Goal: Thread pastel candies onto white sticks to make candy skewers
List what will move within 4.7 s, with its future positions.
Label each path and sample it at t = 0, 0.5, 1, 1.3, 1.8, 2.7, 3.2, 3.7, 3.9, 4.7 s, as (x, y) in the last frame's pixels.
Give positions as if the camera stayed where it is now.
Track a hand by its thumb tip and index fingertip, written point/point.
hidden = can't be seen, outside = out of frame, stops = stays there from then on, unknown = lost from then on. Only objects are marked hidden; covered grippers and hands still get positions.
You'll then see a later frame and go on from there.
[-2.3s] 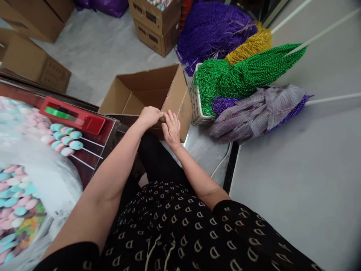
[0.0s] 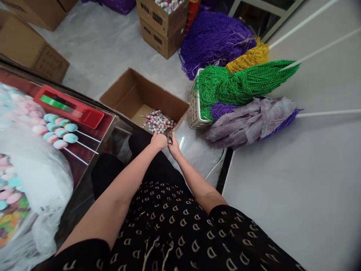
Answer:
red tape dispenser: (69, 107) (69, 107) (69, 107) (69, 107) (75, 109) (81, 110) (82, 111) (76, 112) stops
left hand: (167, 142)/(166, 143) (153, 135)/(158, 129) (106, 147)/(116, 140) (94, 128)/(45, 103) (106, 121)/(55, 97) (105, 121)/(54, 95) (104, 122)/(55, 95) (142, 126)/(136, 110) (164, 133)/(164, 127) (164, 138)/(165, 132)

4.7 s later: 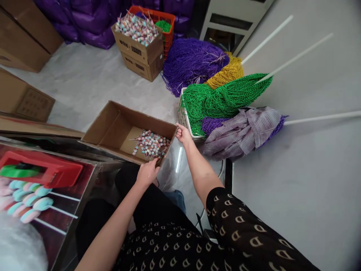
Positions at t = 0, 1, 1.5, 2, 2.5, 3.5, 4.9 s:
left hand: (158, 167)/(157, 159) (163, 161)/(163, 153) (170, 155)/(166, 139) (176, 147)/(176, 137) (177, 146)/(177, 138) (177, 145)/(178, 139) (177, 144)/(176, 137)

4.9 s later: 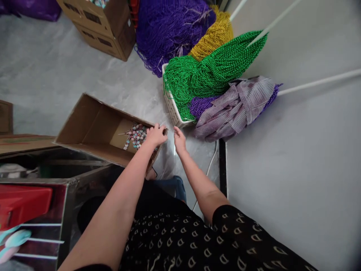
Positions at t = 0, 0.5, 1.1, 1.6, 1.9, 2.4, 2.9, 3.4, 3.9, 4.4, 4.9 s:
open brown cardboard box: (112, 133) (115, 132) (119, 139) stops
red tape dispenser: (23, 204) (23, 204) (23, 204) (23, 204) (17, 195) (12, 203) (25, 189) (16, 196) (9, 198) stops
left hand: (165, 136)/(164, 127) (161, 145)/(158, 130) (146, 175)/(148, 161) (46, 201)/outside (64, 190)/outside (62, 187)/outside (62, 188)/outside (59, 194)/outside (122, 189)/(102, 174) (127, 196)/(115, 183) (128, 196)/(118, 184)
right hand: (173, 134)/(172, 127) (169, 130)/(161, 128) (155, 133)/(146, 121) (19, 189)/(38, 189) (13, 203)/(45, 189) (25, 209)/(41, 208) (44, 204)/(52, 204) (98, 171)/(102, 173) (168, 120)/(172, 121) (164, 122)/(166, 122) (163, 125)/(165, 125)

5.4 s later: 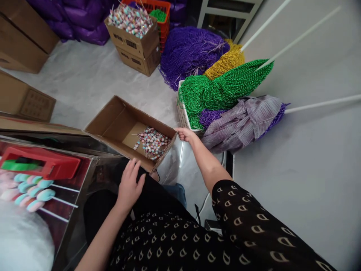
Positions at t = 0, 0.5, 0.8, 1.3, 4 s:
open brown cardboard box: (131, 133) (132, 132) (132, 131) (131, 133) (121, 134)
left hand: (143, 174)/(141, 162) (159, 165)/(159, 156) (158, 164)/(159, 156) (157, 163)/(159, 156) (59, 255)/(62, 241)
right hand: (172, 129)/(177, 131) (172, 128)/(178, 130) (172, 128)/(174, 130) (176, 126)/(172, 129) (143, 146)/(147, 136)

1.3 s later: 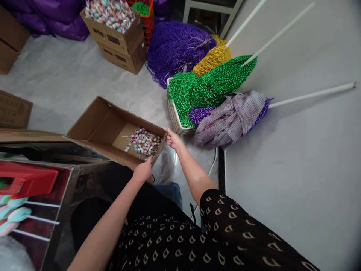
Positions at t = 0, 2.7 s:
open brown cardboard box: (118, 135) (107, 138)
left hand: (149, 165)/(150, 157) outside/(42, 263)
right hand: (166, 125)/(162, 129) (132, 149)/(136, 138)

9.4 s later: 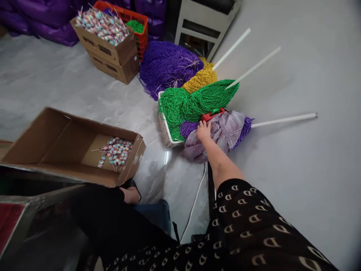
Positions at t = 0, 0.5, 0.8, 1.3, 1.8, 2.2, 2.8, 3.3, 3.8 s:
right hand: (198, 130)/(197, 126) (170, 163)/(165, 160) (171, 178)/(165, 175) (155, 190)/(150, 187) outside (2, 243)/outside outside outside unknown

